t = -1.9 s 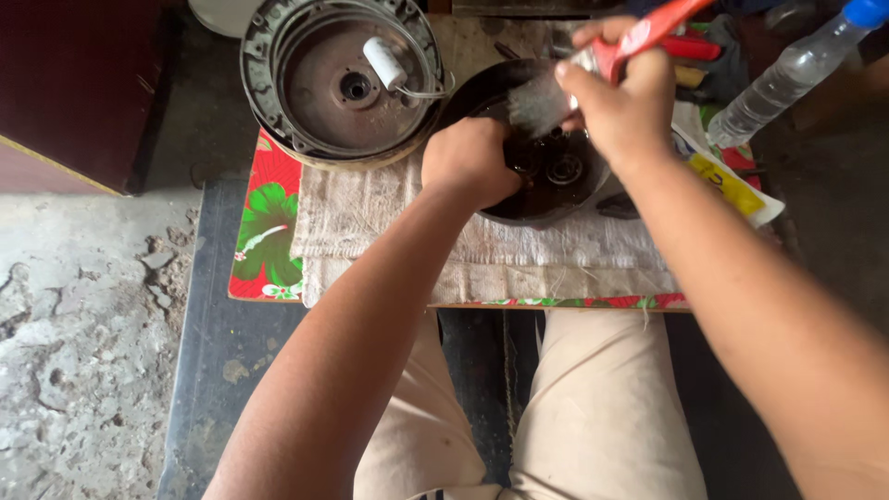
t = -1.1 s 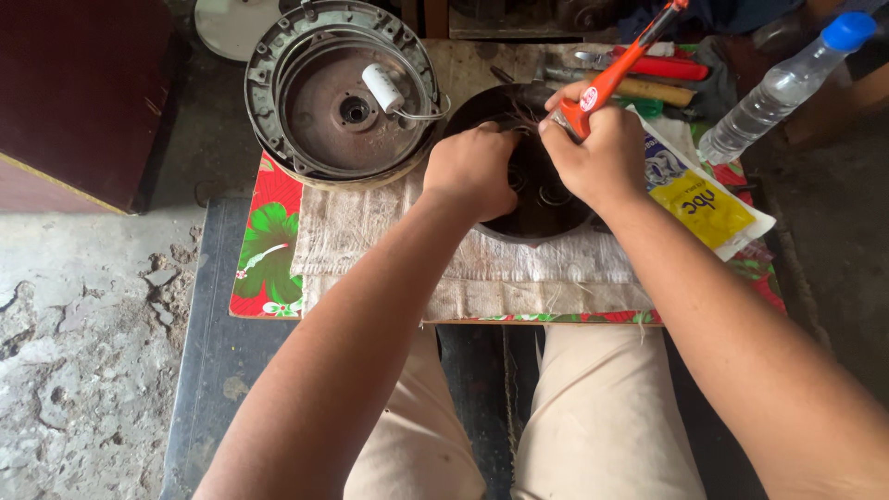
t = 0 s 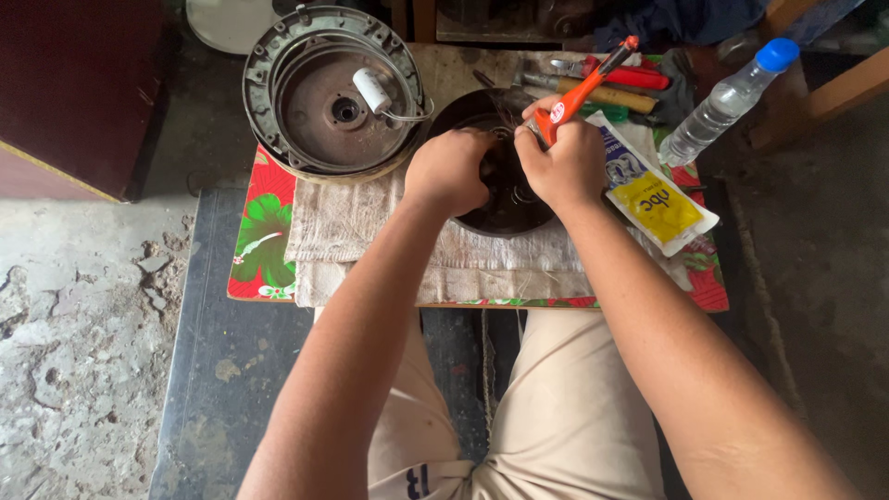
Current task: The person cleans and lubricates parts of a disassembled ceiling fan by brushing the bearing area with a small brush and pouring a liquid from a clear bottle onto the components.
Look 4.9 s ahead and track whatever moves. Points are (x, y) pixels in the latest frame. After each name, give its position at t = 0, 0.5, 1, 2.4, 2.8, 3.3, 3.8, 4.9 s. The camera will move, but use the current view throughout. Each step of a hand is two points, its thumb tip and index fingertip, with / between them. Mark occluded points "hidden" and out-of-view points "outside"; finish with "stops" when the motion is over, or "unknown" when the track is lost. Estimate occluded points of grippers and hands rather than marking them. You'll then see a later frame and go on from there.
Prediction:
orange-handled paintbrush: (550, 121) (552, 122) (553, 118) (526, 121) (517, 144) (546, 125) (585, 104) (521, 122)
small steel ball bearing: hidden hidden (484, 154) (472, 147) (465, 143) (462, 139) (478, 167) hidden
left hand: (477, 187)/(493, 149) (474, 204)/(492, 183) (492, 176)/(484, 134) (478, 169)/(471, 127) (474, 163)/(460, 120) (472, 153)/(459, 108) (465, 182)/(476, 128) (469, 185)/(475, 122)
right hand: (520, 131)/(531, 119) (523, 130)/(532, 119) (524, 127)/(534, 117) (495, 146)/(523, 113) (497, 167)/(508, 142) (513, 134)/(540, 106) (541, 105)/(558, 83) (501, 149)/(511, 128)

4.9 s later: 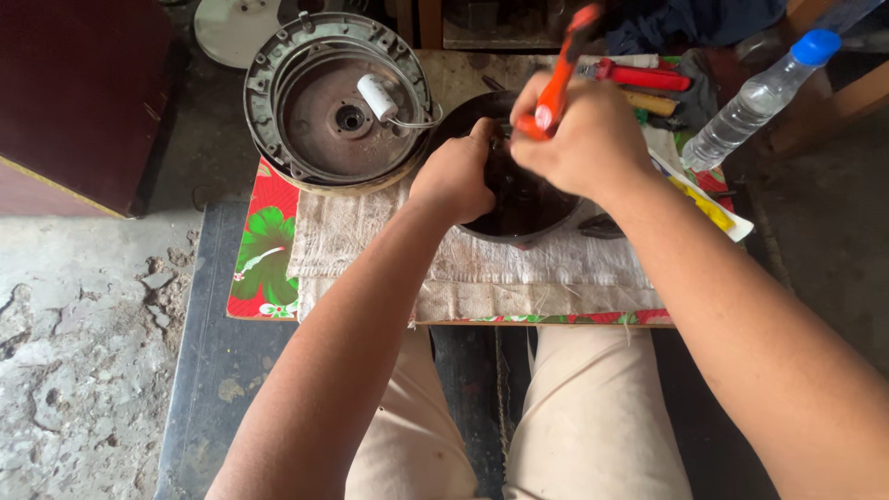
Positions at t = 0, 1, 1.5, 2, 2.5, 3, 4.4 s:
orange-handled paintbrush: (539, 122) (559, 108) (617, 82) (598, 136) (619, 108) (565, 133) (573, 112)
left hand: (482, 192)/(487, 126) (482, 192)/(486, 130) (490, 155)/(480, 102) (490, 159)/(484, 101) (475, 178)/(496, 120) (499, 186)/(496, 163) (485, 188)/(499, 165)
right hand: (517, 151)/(528, 129) (527, 140)/(530, 126) (568, 88)/(577, 67) (563, 153)/(571, 133) (574, 114)/(590, 94) (529, 142)/(533, 128) (549, 125)/(552, 105)

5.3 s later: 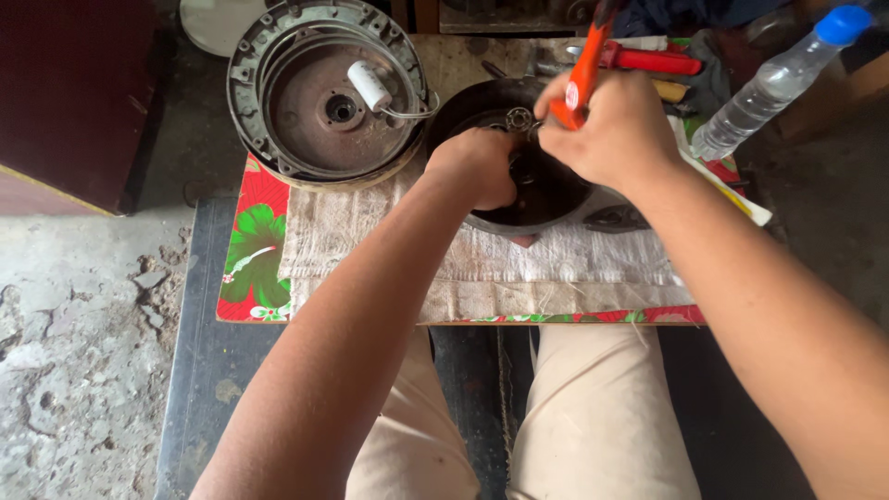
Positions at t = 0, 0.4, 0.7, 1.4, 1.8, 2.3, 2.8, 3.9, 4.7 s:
orange-handled paintbrush: (568, 108) (567, 98) (565, 93) (542, 136) (543, 110) (555, 124) (556, 108) (558, 113) (555, 105)
left hand: (507, 190)/(523, 148) (504, 185)/(503, 158) (508, 187)/(503, 158) (500, 175)/(497, 159) (494, 179)/(497, 159) (501, 180)/(502, 156) (510, 188)/(502, 159) (496, 174)/(502, 155) (496, 171)/(500, 154)
right hand: (546, 134)/(550, 118) (531, 112)/(534, 96) (529, 114)/(535, 94) (526, 155)/(516, 132) (536, 148)/(525, 130) (543, 155)/(534, 134) (528, 127)/(527, 113) (528, 136)/(527, 117) (530, 124)/(530, 110)

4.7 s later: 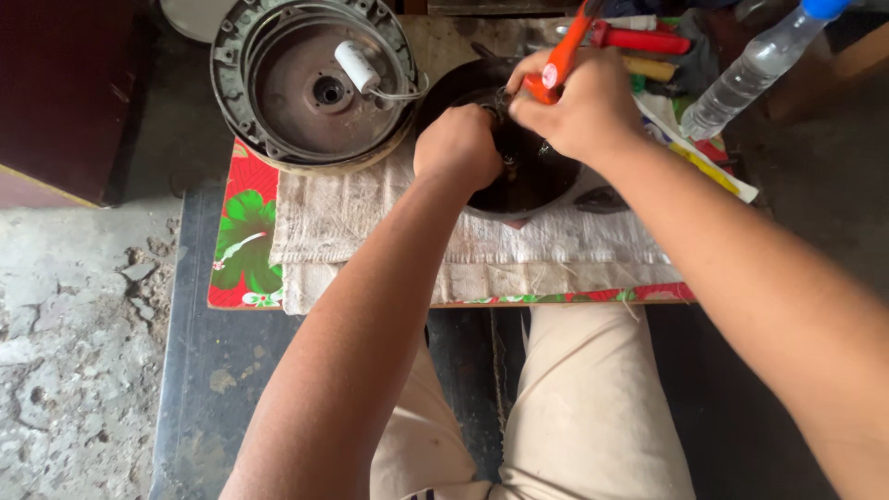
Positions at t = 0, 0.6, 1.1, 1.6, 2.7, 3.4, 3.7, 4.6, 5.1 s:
orange-handled paintbrush: (545, 85) (556, 101) (573, 110) (586, 125) stops
clear plastic bottle: (753, 71) (753, 71) (753, 71) (753, 71) (544, 58) (505, 88) (465, 76) (454, 82) (428, 104)
blue bottle cap: (825, 6) (825, 6) (825, 6) (825, 6) outside outside outside outside (680, 119)
left hand: (487, 156)/(491, 139) (487, 159)/(490, 141) (491, 171)/(482, 149) (502, 166)/(492, 138) (565, 79)/(526, 12) (530, 123)/(530, 85) (478, 106)/(480, 67) (470, 116)/(466, 64) (446, 139)/(446, 85)
right hand: (520, 107)/(520, 93) (531, 143)/(526, 120) (547, 125)/(584, 78) (788, 81)/(873, 40) (525, 25)/outside outside/(544, 8) outside outside (687, 93)/(691, 72)

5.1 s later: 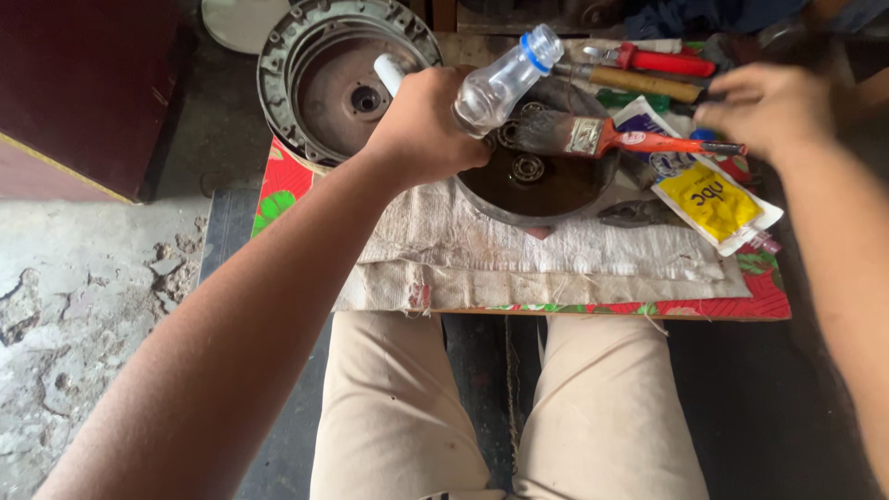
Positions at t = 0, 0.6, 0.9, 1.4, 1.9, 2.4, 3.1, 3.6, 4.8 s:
orange-handled paintbrush: (617, 137) (617, 137) (617, 137) (607, 143) (612, 142) (608, 150) stops
clear plastic bottle: (465, 114) (450, 123) (439, 137) (438, 141) (440, 140) (444, 143) stops
blue bottle cap: (704, 137) (704, 137) (704, 137) (704, 137) (704, 137) (704, 137) (705, 113) (705, 96) (578, 106)
left hand: (476, 149)/(478, 98) (447, 146)/(452, 121) (440, 168)/(447, 125) (441, 172)/(444, 141) (438, 172)/(445, 139) (448, 169)/(449, 135) (448, 177)/(455, 135) (453, 179)/(456, 151) (455, 177)/(453, 149)
right hand: (707, 115)/(712, 94) (603, 86)/(596, 72) (584, 120)/(582, 97) (602, 163)/(593, 128) (637, 125)/(622, 102) (669, 166)/(646, 132) (693, 130)/(675, 111) (707, 94)/(703, 79) (582, 127)/(574, 90)

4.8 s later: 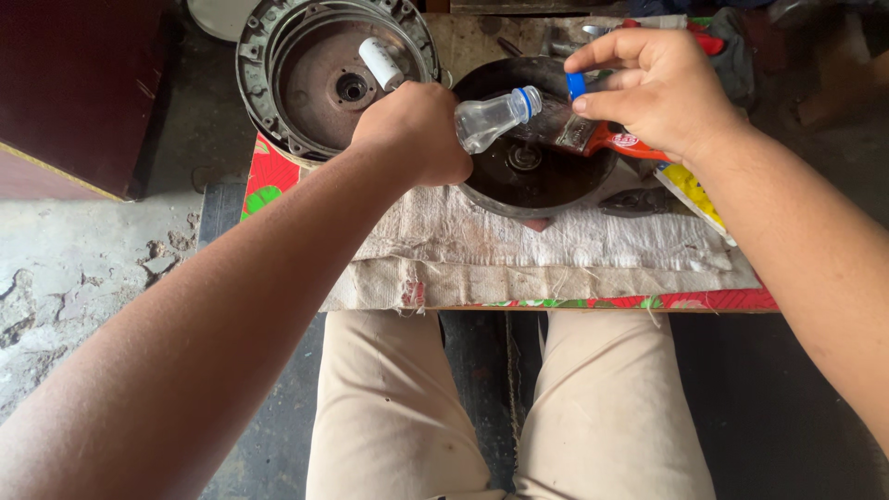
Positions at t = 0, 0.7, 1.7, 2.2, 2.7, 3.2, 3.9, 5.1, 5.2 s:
orange-handled paintbrush: (608, 137) (608, 137) (608, 137) (608, 137) (608, 137) (608, 137) (606, 150) (591, 84) (586, 92)
clear plastic bottle: (439, 133) (440, 134) (481, 105) outside (732, 47) (789, 78) (810, 64) stops
blue bottle cap: (576, 86) (560, 102) (567, 56) (688, 36) (794, 19) (887, 3) stops
left hand: (447, 165)/(445, 136) (448, 167)/(445, 136) (486, 130)/(479, 103) (633, 45)/outside (588, 123)/(584, 86) (534, 168)/(518, 142) (517, 145)/(508, 138) (502, 158)/(512, 129) (507, 160)/(515, 133)
right hand: (581, 109)/(572, 69) (565, 122)/(555, 85) (572, 31)/(575, 30) unknown

